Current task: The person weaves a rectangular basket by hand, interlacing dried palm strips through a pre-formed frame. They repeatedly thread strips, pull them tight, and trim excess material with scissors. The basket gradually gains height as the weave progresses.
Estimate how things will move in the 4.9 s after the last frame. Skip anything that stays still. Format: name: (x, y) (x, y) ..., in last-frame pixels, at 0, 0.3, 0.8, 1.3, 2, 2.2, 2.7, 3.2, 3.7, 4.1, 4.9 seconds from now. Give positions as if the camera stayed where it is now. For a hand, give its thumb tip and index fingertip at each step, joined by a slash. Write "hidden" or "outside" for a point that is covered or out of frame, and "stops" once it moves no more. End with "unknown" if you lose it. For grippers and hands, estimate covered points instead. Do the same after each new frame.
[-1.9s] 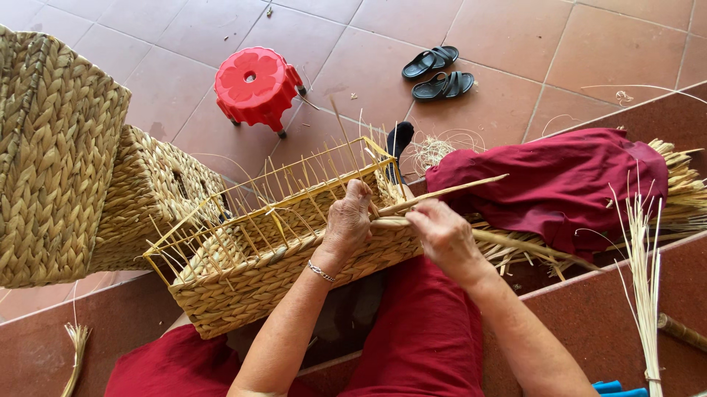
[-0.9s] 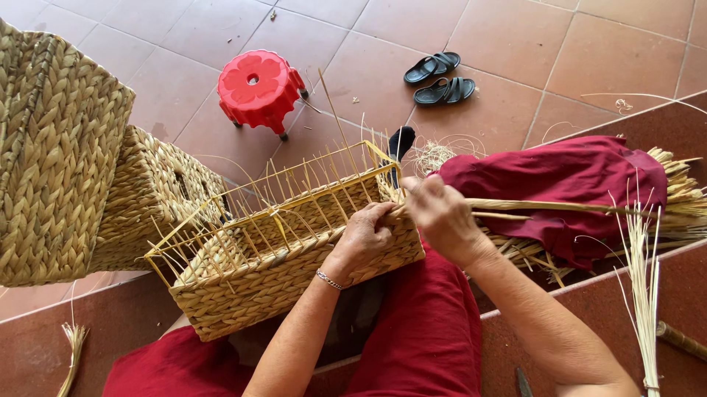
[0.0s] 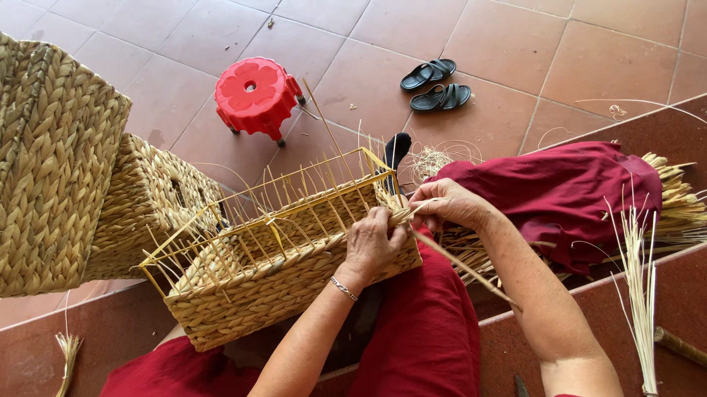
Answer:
rectangular woven basket with yellow frame: (283, 251) (283, 252) (286, 249) (282, 251) (284, 253) (284, 252) (285, 254) (280, 262) (279, 277) (281, 284) (278, 260)
black metal scissors: (520, 387) (520, 387) (520, 387) (520, 387) (520, 387) (520, 387) (520, 387) (520, 387) (520, 387) outside (397, 252)
tied bundle of thin pale sticks: (642, 309) (642, 309) (642, 309) (642, 309) (642, 309) (642, 309) (642, 309) (642, 309) (670, 368) (608, 285) (608, 285)
short dried palm strip: (458, 265) (450, 254) (444, 259) (438, 264) (466, 195) (399, 159) (371, 177) (449, 200) (431, 197) stops
long dried palm strip: (524, 223) (518, 236) (514, 181) (505, 239) (495, 236) (493, 236) (487, 234) (475, 238) (463, 242) stops
left hand: (398, 225)/(388, 219) (391, 223)/(391, 210) (393, 232)/(384, 229) (391, 207)/(381, 205) (404, 219)/(399, 202) (392, 210)/(387, 198) (395, 215)/(395, 201) (338, 289)/(342, 280) (298, 322)/(302, 311) (320, 318)/(326, 308) (349, 142)/(343, 143)
right hand: (412, 205)/(410, 210) (406, 209)/(406, 208) (390, 216)/(409, 208) (414, 235)/(412, 216) (413, 213)/(411, 205) (413, 209)/(406, 195) (396, 183)/(388, 183) (454, 186)/(444, 187) (614, 391)/(610, 396) outside (422, 244)/(379, 243)

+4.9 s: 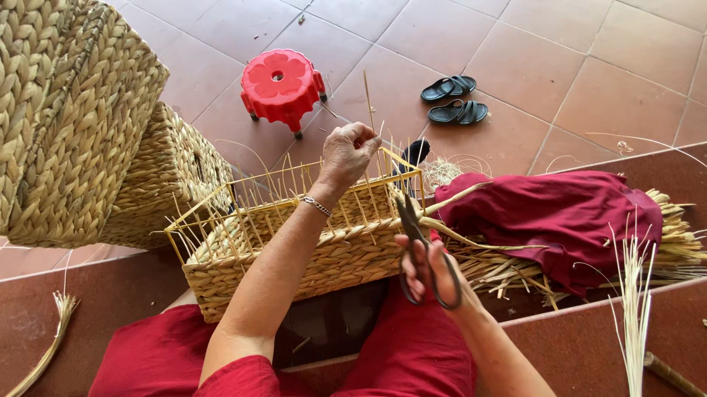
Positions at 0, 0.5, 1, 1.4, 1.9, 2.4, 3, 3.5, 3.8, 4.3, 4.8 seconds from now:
rectangular woven basket with yellow frame: (300, 243) (299, 239) (298, 229) (298, 229) (295, 230) (297, 236) (310, 258) (305, 255) (306, 250) stops
black metal scissors: (421, 248) (392, 213) (415, 227) (439, 240) hidden hidden outside outside outside stops
left hand: (380, 140)/(374, 141) (375, 144)/(372, 144) (360, 154)/(363, 152) (418, 261)/(418, 257) (280, 239)/(281, 232) (280, 229)/(279, 228) (387, 262)/(393, 251) (405, 230)/(406, 232) (412, 232)/(412, 233) (413, 232)/(413, 226) (424, 294)/(428, 308)
right hand: (443, 244)/(397, 240) (416, 196)/(372, 207) (415, 224)/(402, 214) (425, 242)/(435, 221) (491, 265)/(501, 249) (550, 358)/(564, 346) outside outside/(565, 391) (486, 305)/(485, 302) (465, 287)/(465, 288) (425, 331)/(429, 331)

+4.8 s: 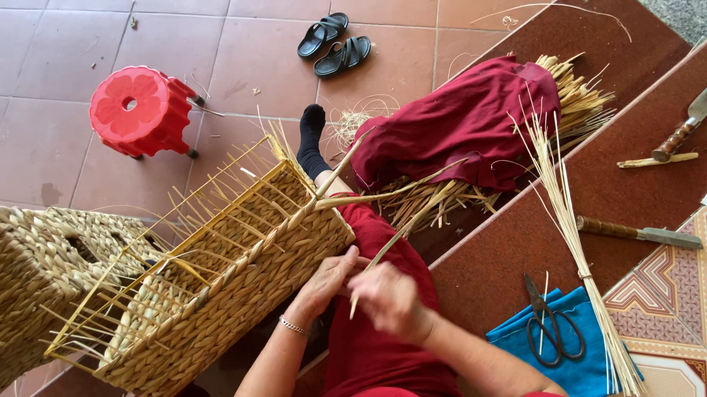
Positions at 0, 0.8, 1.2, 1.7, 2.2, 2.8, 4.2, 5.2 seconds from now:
rectangular woven basket with yellow frame: (208, 276) (208, 276) (207, 272) (212, 265) (213, 263) (212, 264) (251, 245) (225, 271)
long dried palm strip: (392, 193) (392, 193) (392, 193) (399, 189) (406, 186) hidden hidden hidden
long dried palm strip: (400, 234) (406, 265) (495, 160) (418, 158) (419, 143) (433, 131) hidden hidden
left hand: (359, 251)/(372, 260) (325, 350)/(327, 346) (310, 244)/(309, 231) (311, 190)/(312, 181) (310, 188)/(317, 199) (317, 185)/(320, 199) (120, 302)/(134, 298) (144, 324)/(142, 300)
right hand: (358, 293)/(359, 291) (460, 175)/(450, 173) (515, 47)/(510, 53) (326, 170)/(325, 168) (317, 187)/(319, 183) (339, 181)/(335, 174) (349, 210)/(346, 184) (171, 336)/(141, 315)

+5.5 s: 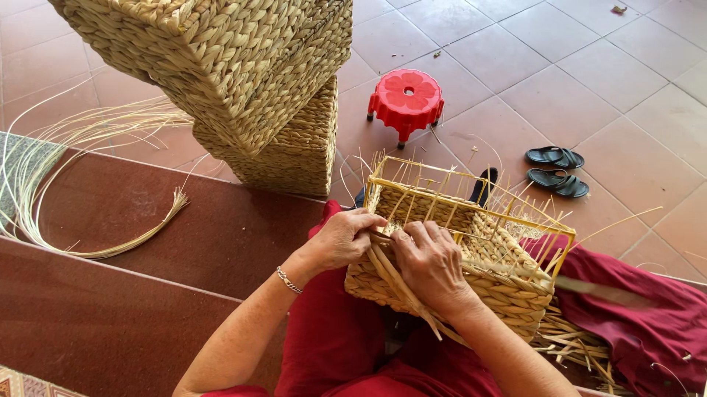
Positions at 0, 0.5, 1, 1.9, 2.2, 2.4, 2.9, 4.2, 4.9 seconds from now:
left hand: (366, 235)/(384, 221) (388, 249)/(387, 228) (382, 230)/(383, 226) (388, 231)/(390, 220) (392, 234)/(407, 233) (377, 245)/(405, 235) (405, 254)/(403, 237) (404, 232)/(400, 231) (401, 241)/(419, 235)
right hand: (395, 245)/(396, 233) (395, 235)/(401, 235) (397, 240)/(409, 249) (396, 305)/(411, 272) (417, 289)/(414, 267) (436, 260)/(435, 244) (445, 240)/(445, 232) (425, 268)/(441, 279) (460, 281)/(468, 273)

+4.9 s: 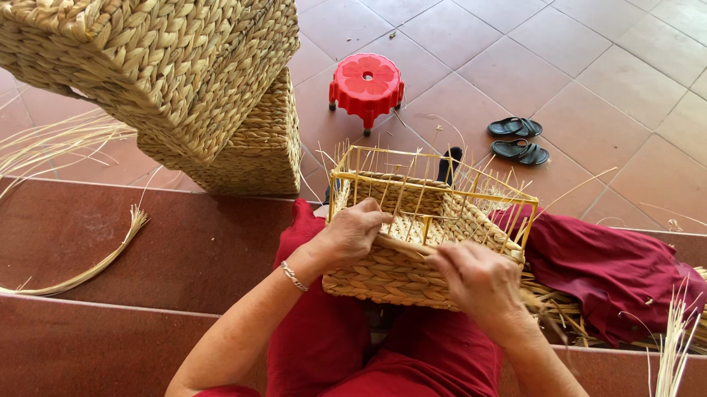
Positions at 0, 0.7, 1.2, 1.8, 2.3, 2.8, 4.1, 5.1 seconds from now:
rectangular woven basket with yellow frame: (428, 234) (425, 233) (425, 234) (426, 254) (416, 253) (425, 247) (425, 247) (420, 228)
long dried palm strip: hidden hidden hidden hidden hidden (521, 359) hidden (469, 268)
left hand: (372, 228)/(389, 219) (389, 234)/(389, 223) (383, 229)/(380, 223) (345, 248)/(348, 235) (318, 249)/(319, 235) (383, 363)/(390, 380) (379, 295)/(381, 284) (370, 256)/(366, 257)
right hand: (432, 259)/(439, 251) (437, 232)/(443, 235) (412, 245)/(432, 252) (537, 300)/(540, 298) (511, 304)/(514, 304) outside unknown

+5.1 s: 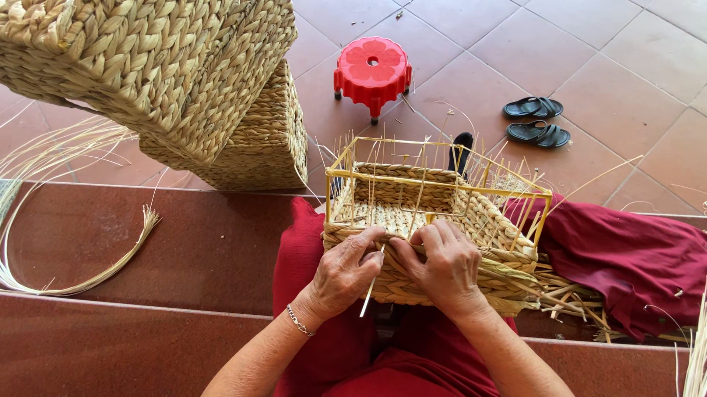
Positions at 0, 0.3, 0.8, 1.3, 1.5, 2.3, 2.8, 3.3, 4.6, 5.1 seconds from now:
rectangular woven basket with yellow frame: (431, 226) (431, 228) (430, 229) (431, 228) (429, 228) (426, 231) (409, 242) (390, 252) (378, 247) (378, 247)
long dried palm strip: (486, 267) (489, 269) (502, 269) (485, 290) (479, 298) (455, 306) (441, 310) (399, 320) (398, 299) (398, 299)
long dried palm strip: hidden hidden hidden hidden hidden hidden hidden hidden (441, 330) (469, 351)
left hand: (378, 256)/(374, 257) (381, 242)/(379, 239) (393, 227)/(402, 213) (399, 261)/(410, 237) (412, 258)/(403, 240) (398, 236)/(392, 233) (377, 242)/(377, 230) (343, 250)/(338, 240) (389, 339)/(400, 344) (357, 373)/(357, 374)
right hand: (394, 241)/(419, 246) (398, 243)/(417, 248) (415, 275)/(426, 262) (424, 244)/(420, 229) (430, 239)/(434, 236) (422, 246)/(441, 253) (584, 292)/(577, 292) (513, 313)/(506, 304) (535, 308)/(527, 310) (578, 287)/(567, 283)

